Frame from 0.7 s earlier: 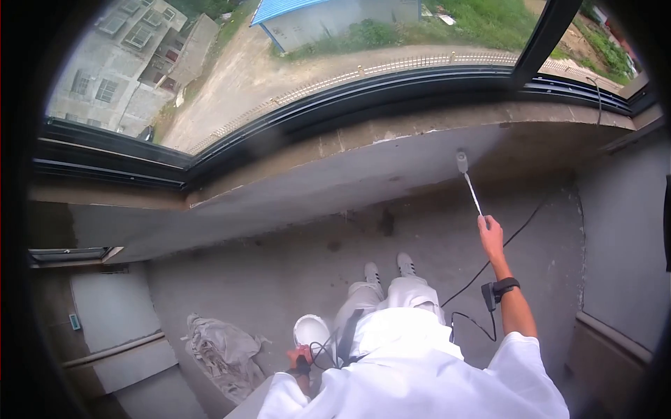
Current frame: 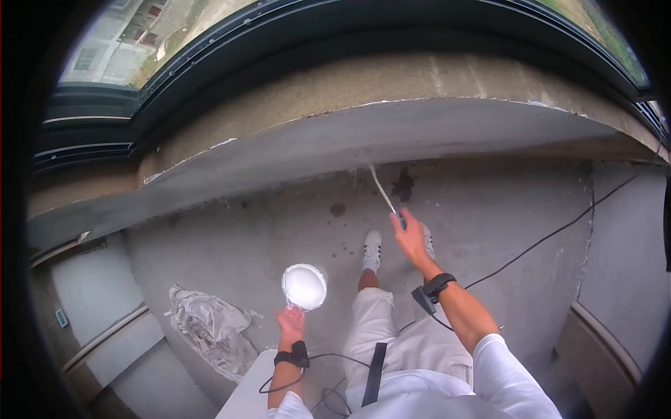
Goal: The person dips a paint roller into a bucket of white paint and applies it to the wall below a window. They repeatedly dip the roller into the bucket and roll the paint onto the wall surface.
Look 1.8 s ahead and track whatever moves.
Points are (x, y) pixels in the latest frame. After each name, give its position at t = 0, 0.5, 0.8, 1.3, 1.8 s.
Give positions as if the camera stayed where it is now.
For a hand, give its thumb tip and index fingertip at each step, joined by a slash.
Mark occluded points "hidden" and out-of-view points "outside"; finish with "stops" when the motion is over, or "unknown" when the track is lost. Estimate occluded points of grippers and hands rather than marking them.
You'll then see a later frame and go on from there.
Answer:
small paint roller: (383, 192) (372, 190) (451, 184) (440, 185) (481, 177)
white paint bucket: (304, 286) (282, 275) (304, 280) (360, 253) (345, 240)
left hand: (274, 308)/(290, 304) (251, 293)/(267, 291) (268, 291)/(286, 291) (316, 266)/(335, 272) (310, 251)/(327, 257)
right hand: (393, 214)/(399, 216) (384, 218)/(388, 220) (453, 211)/(453, 216) (445, 212)/(444, 215) (470, 195)/(462, 202)

